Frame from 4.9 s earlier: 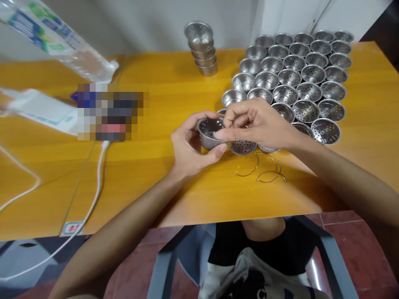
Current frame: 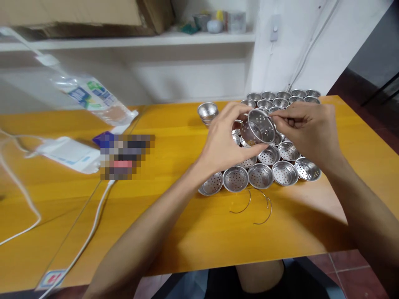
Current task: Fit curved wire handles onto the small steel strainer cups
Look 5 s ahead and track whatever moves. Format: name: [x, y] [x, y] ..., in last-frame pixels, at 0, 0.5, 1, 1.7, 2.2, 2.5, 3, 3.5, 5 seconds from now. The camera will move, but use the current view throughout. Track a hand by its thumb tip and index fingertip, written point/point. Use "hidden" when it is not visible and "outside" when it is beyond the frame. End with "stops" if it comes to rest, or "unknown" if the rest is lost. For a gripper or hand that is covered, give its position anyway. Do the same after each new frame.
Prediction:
steel strainer cup: [259, 128] [255, 132] [256, 133] [258, 135] [247, 133] [252, 140] [244, 131] [248, 136] [246, 136]
curved wire handle: [269, 119] [267, 112] [262, 118] [257, 118] [248, 138] [251, 142] [244, 135] [246, 137] [244, 140]
left hand: [264, 145]/[258, 114] [263, 146]/[261, 111] [257, 147]/[261, 122] [260, 149]/[265, 128] [256, 145]/[257, 126] [260, 150]/[261, 133] [256, 146]/[256, 130] [256, 148]/[258, 130] [253, 150]/[257, 129]
right hand: [278, 117]/[270, 126] [278, 114]/[272, 120] [270, 119]/[263, 125] [264, 118]/[260, 120] [249, 138]/[257, 138] [253, 134]/[265, 140] [280, 118]/[260, 116] [252, 140]/[264, 140] [248, 145]/[264, 147]

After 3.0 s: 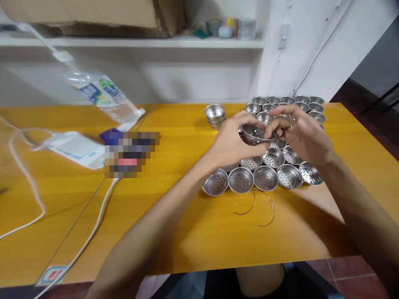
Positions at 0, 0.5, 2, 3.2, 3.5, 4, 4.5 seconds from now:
steel strainer cup: [253, 134] [256, 139] [255, 138] [237, 99] [241, 96] [244, 99] [244, 98]
left hand: [264, 148]/[264, 133] [264, 150]/[266, 133] [261, 152]/[266, 132] [237, 108]/[239, 97] [240, 106]/[244, 94] [241, 108]/[248, 89] [242, 105]/[247, 94]
right hand: [292, 122]/[270, 120] [263, 142]/[272, 143] [260, 147]/[272, 149] [307, 103]/[311, 99] [306, 103]/[308, 104] [297, 112]/[296, 112] [294, 115]/[289, 116]

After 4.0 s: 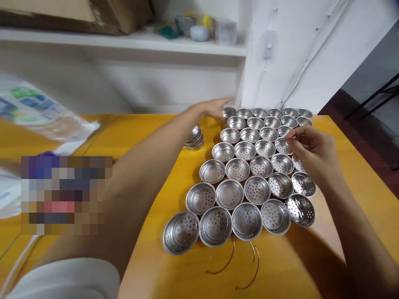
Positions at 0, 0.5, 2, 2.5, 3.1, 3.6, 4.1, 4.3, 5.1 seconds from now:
steel strainer cup: [194, 135] [194, 135] [190, 133] [183, 126] [202, 127] [206, 133] [246, 176] [255, 182] [259, 188]
curved wire handle: [226, 265] [226, 265] hidden [218, 265] [218, 263] [237, 223] [264, 168] [266, 170] [268, 165]
left hand: [225, 123]/[234, 100] [227, 119]/[233, 105] [203, 146]/[195, 121] [199, 138]/[184, 113] [212, 141]/[202, 108] [219, 149]/[209, 112] [252, 202]/[260, 154] [254, 207]/[267, 161] [256, 205]/[265, 180]
right hand: [287, 142]/[286, 142] [284, 146]/[278, 147] [217, 265]/[217, 262] [227, 284]/[223, 284] [230, 294]/[223, 281] [216, 292]/[215, 295] [274, 173]/[270, 180] [276, 171]/[271, 177] [273, 169]/[268, 166]

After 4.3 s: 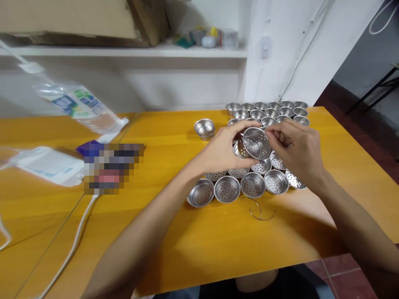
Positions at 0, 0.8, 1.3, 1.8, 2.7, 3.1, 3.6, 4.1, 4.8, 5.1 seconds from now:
steel strainer cup: [255, 143] [259, 146] [247, 139] [248, 144] [253, 133] [227, 107] [227, 117] [224, 115] stops
steel strainer cup: [204, 128] [204, 128] [204, 128] [204, 128] [204, 128] [204, 128] [204, 128] [205, 128] [206, 126] [208, 118]
curved wire handle: [263, 135] [263, 133] [245, 140] [246, 146] [252, 132] [230, 100] [229, 111] hidden hidden hidden
curved wire handle: [262, 219] [262, 219] [262, 219] [262, 219] [262, 219] [262, 219] [262, 219] [262, 219] [268, 204] [260, 175]
left hand: [255, 162]/[263, 127] [256, 161]/[262, 141] [253, 155]/[254, 133] [259, 161]/[256, 141] [254, 146]/[259, 117] [205, 118]/[203, 105] [202, 116]/[204, 106] [207, 128]/[209, 122] [210, 134]/[204, 130] [211, 128]/[207, 120]
right hand: [269, 132]/[266, 138] [267, 132]/[263, 131] [260, 139]/[258, 144] [249, 146]/[261, 154] [253, 128]/[256, 126] [231, 98]/[234, 100] [234, 108]/[232, 111] [231, 115]/[224, 117] [259, 226]/[254, 227] [258, 223]/[250, 226]

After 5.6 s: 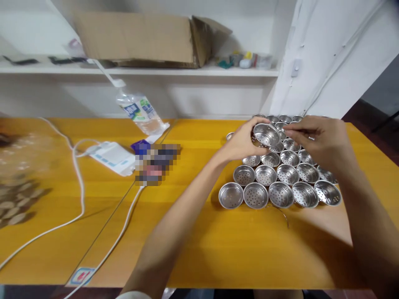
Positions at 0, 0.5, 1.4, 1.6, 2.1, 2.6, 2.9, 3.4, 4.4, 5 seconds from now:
steel strainer cup: [265, 135] [273, 143] [272, 142] [271, 142] [270, 143] [270, 142] [269, 142] [269, 135] [248, 126] [251, 132]
curved wire handle: [280, 129] [282, 132] [272, 144] [271, 142] [269, 144] [268, 143] [267, 143] [265, 131] hidden hidden
left hand: [266, 151]/[271, 123] [274, 158]/[279, 131] [277, 155]/[278, 138] [277, 155]/[276, 138] [274, 157]/[275, 143] [273, 157]/[275, 143] [273, 157]/[276, 141] [273, 145]/[273, 128] [246, 136]/[247, 121] [247, 140]/[250, 124]
right hand: [288, 131]/[283, 131] [287, 130]/[282, 132] [285, 123]/[274, 133] [282, 132]/[277, 139] [272, 142]/[278, 147] [271, 144]/[278, 148] [270, 142]/[277, 149] [278, 133]/[268, 127] [323, 102]/[324, 100] [310, 114]/[305, 112]

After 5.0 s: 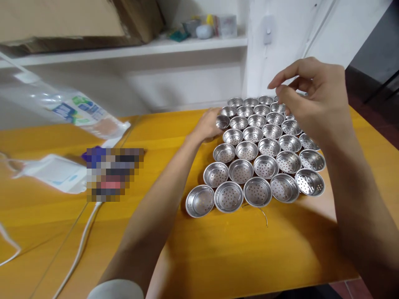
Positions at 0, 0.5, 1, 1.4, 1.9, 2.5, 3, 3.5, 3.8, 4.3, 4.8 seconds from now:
steel strainer cup: [199, 136] [198, 138] [186, 154] [183, 159] [176, 181] [180, 203] [185, 201] [184, 201] [186, 201] [187, 202] [178, 205]
curved wire handle: [265, 216] [265, 216] [263, 222] [256, 235] [256, 205] [223, 168] [223, 168] [222, 169] [222, 169] [222, 168] [200, 188]
left hand: [223, 131]/[224, 112] [206, 146]/[204, 142] [199, 157]/[194, 156] [199, 160]/[190, 159] [210, 179]/[193, 148] [224, 199]/[207, 162] [224, 197]/[204, 164] [223, 197]/[203, 165] [224, 197]/[204, 165] [224, 195]/[206, 169] [219, 196]/[208, 167]
right hand: [279, 93]/[271, 91] [278, 236]/[266, 222] [275, 230]/[259, 220] [280, 235]/[266, 233] [268, 217]/[259, 222] [232, 166]/[233, 176] [234, 165]/[234, 175] [232, 167]/[230, 176] [230, 168]/[228, 177] [231, 168]/[228, 175] [197, 187]/[203, 182]

